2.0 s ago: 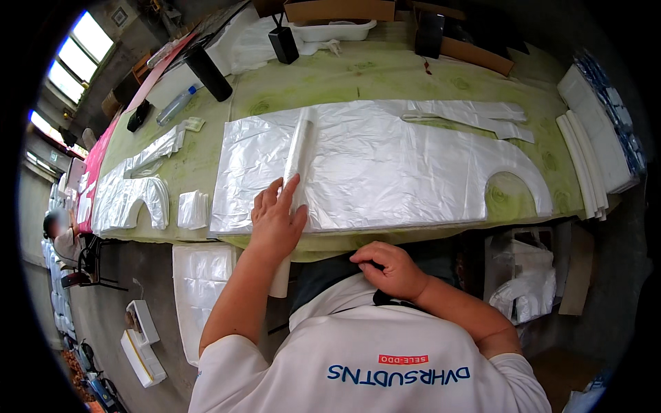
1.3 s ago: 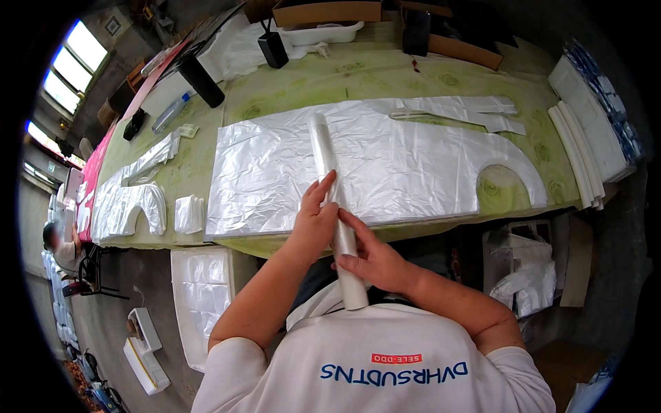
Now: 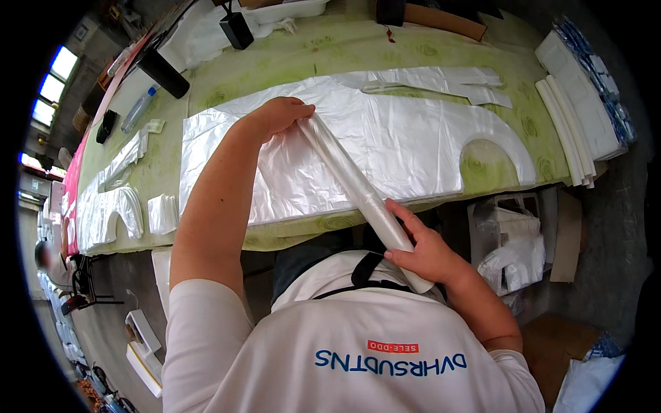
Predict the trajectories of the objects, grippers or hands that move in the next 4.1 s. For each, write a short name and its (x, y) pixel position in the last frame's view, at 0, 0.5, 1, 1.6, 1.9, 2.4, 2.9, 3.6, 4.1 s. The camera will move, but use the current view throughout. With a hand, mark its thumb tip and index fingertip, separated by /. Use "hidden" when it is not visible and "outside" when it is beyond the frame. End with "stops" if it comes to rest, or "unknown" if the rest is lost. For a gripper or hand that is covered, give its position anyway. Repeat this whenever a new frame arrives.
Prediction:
long cream-colored tube: (374, 210) (429, 270) (440, 222) (376, 102) (381, 111) stops
white plastic apron: (353, 182) (351, 180) (345, 177) (347, 178) (342, 185) (338, 182) (335, 167) (339, 159) (343, 196)
left hand: (314, 110)/(308, 115) (314, 115)/(303, 116) (329, 166)/(322, 126) (344, 219)/(369, 195) (340, 231)/(362, 207) (340, 250)/(350, 223) (325, 203)/(323, 177) (350, 203)/(346, 155) (320, 223)/(335, 186)
right hand: (389, 257)/(388, 204) (462, 331)/(461, 302) (471, 283)/(476, 250) (413, 132)/(413, 102) (379, 211)/(364, 185) (360, 210)/(358, 203) (357, 199)/(362, 193) (352, 187)/(357, 177) (369, 222)/(362, 210)

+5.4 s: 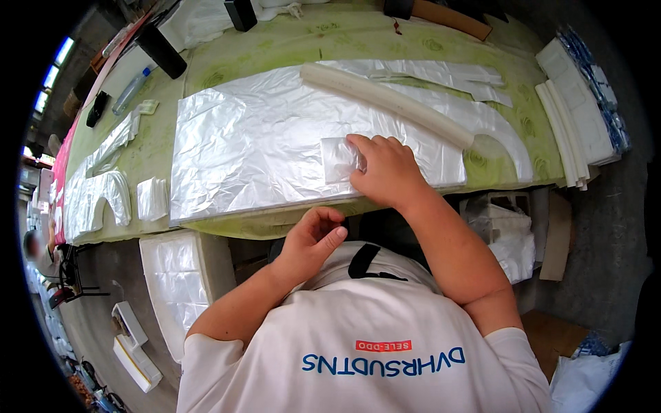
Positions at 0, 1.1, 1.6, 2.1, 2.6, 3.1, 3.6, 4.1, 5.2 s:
white plastic apron: (342, 159) (354, 228) (137, 198) (163, 188) hidden hidden hidden hidden hidden
stack of folded white aprons: (152, 199) (152, 199) (152, 199) (152, 199) (162, 191) (130, 245) (183, 344) (192, 340) hidden
left hand: (339, 226)/(338, 210) (338, 239)/(339, 224) (130, 199)/(130, 192) (165, 194)/(140, 181) (169, 189)/(134, 168) (131, 242)/(123, 225) (179, 345)/(171, 327) (188, 335)/(180, 329) (159, 189)/(138, 196)
right hand: (361, 172)/(356, 143) (371, 219)/(373, 204) (355, 227)/(352, 217) (350, 225)/(347, 218) (352, 227)/(349, 220) (362, 221)/(357, 214) (354, 223)/(349, 217) (360, 223)/(354, 217) (365, 226)/(363, 219)

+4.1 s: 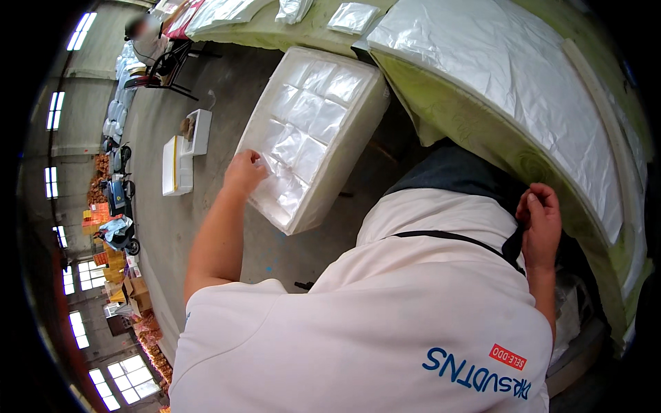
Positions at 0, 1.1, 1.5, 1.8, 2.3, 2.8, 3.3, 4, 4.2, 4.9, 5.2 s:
stack of folded white aprons: (352, 18) (352, 18) (362, 15) (342, 8) (262, 183) (267, 180) (268, 186) (267, 183) (267, 183) hidden hidden
left hand: (261, 167)/(255, 157) (352, 16)/(316, 12) (368, 26)/(344, 16) (338, 15)/outside (257, 190)/(264, 166) (266, 181)/(258, 161) (274, 177)/(267, 165) (272, 170)/(266, 163) (263, 155)/(259, 150) (275, 135)/(273, 131) (258, 111)/(262, 110)
right hand: (530, 195)/(529, 186) (530, 202)/(531, 195) (529, 200)/(530, 193) (531, 200)/(532, 191) (530, 198)/(528, 189) (534, 202)/(533, 193) (534, 201)/(533, 192) (534, 200)/(532, 192) (533, 201)/(532, 193) (531, 200)/(531, 192) (583, 220)/(588, 213)

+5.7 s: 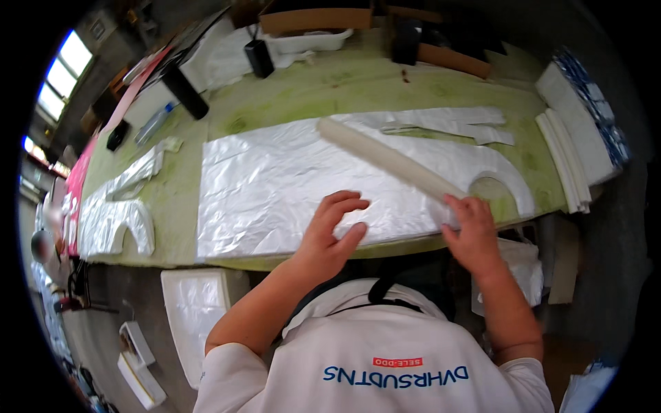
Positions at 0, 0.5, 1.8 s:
long cream-colored tube: (396, 162) (391, 194) (385, 191)
left hand: (357, 228)/(361, 205) (412, 218)/(409, 187) (437, 211)/(432, 202)
right hand: (453, 222)/(453, 195) (401, 276)/(412, 238) (435, 262)/(441, 247)

